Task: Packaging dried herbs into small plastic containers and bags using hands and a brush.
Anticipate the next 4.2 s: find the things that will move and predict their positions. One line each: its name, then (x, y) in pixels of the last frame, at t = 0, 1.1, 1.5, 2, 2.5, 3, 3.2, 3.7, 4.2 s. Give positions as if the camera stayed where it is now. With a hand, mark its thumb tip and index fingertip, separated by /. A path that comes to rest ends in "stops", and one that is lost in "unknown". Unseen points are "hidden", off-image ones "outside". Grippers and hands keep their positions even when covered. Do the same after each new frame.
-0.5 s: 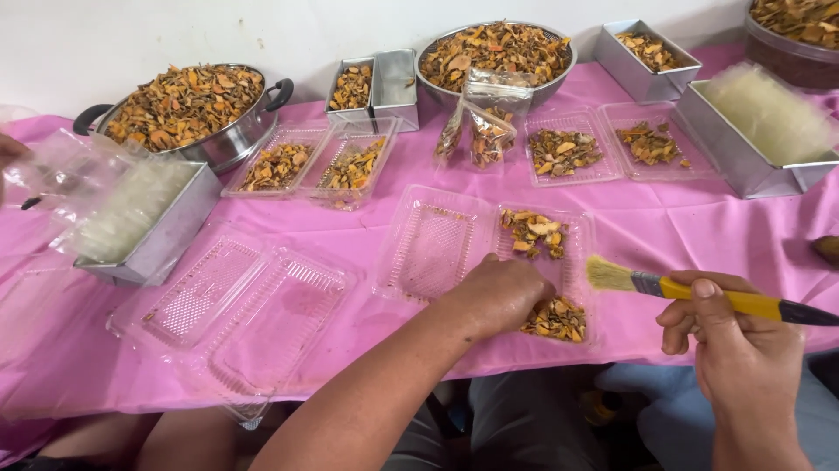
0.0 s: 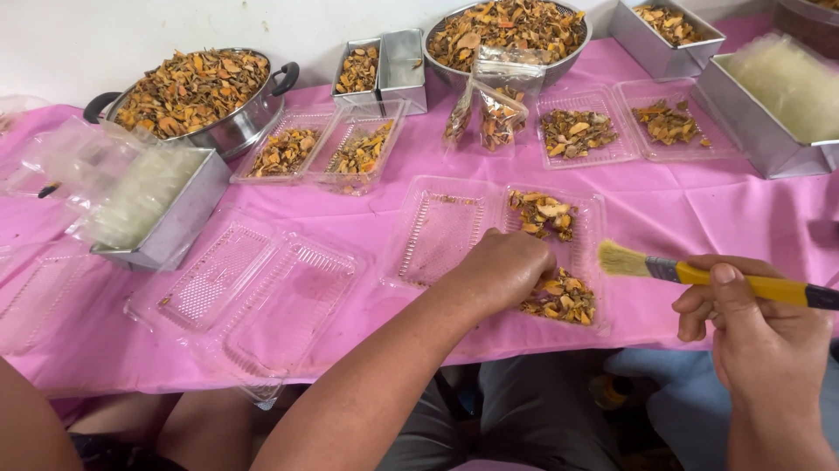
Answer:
yellow-handled paintbrush: (714, 276) (671, 276) (672, 284) (695, 277) (685, 292) (744, 288) (742, 287) (744, 293) (728, 288)
orange dried herb slice: hidden hidden (554, 255) (553, 259) (543, 234) hidden hidden hidden hidden
left hand: (524, 288)/(524, 293) (554, 252)/(553, 241) (542, 267)/(549, 236) (544, 271)/(535, 219) (541, 242)/(533, 206) (510, 200)/(536, 202) (522, 205)/(530, 217) (549, 286)/(557, 292) (548, 283)/(562, 287)
right hand: (723, 269)/(697, 266) (678, 266)/(651, 269) (672, 274)/(650, 272) (697, 268)/(665, 264) (684, 279)/(654, 280) (752, 271)/(723, 273) (746, 270)/(715, 273) (745, 276)/(719, 277) (738, 272)/(710, 276)

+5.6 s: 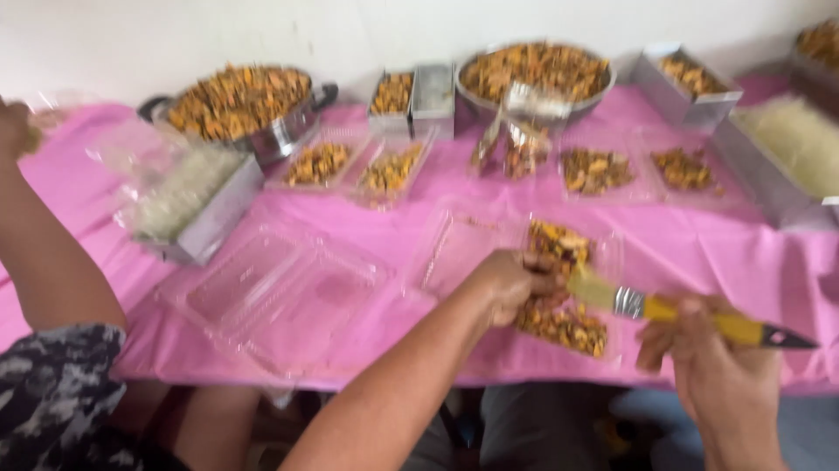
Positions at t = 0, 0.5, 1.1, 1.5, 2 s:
yellow-handled paintbrush: (684, 314) (698, 316) (763, 341) (752, 342) (729, 343)
left hand: (565, 288)/(561, 278) (560, 283)/(555, 277) (527, 223)/(548, 233) (526, 244)/(537, 249) (560, 310)/(563, 321)
right hand: (691, 305)/(670, 310) (695, 307)/(670, 301) (769, 330)/(739, 323) (758, 332)/(733, 325) (721, 333)/(704, 324)

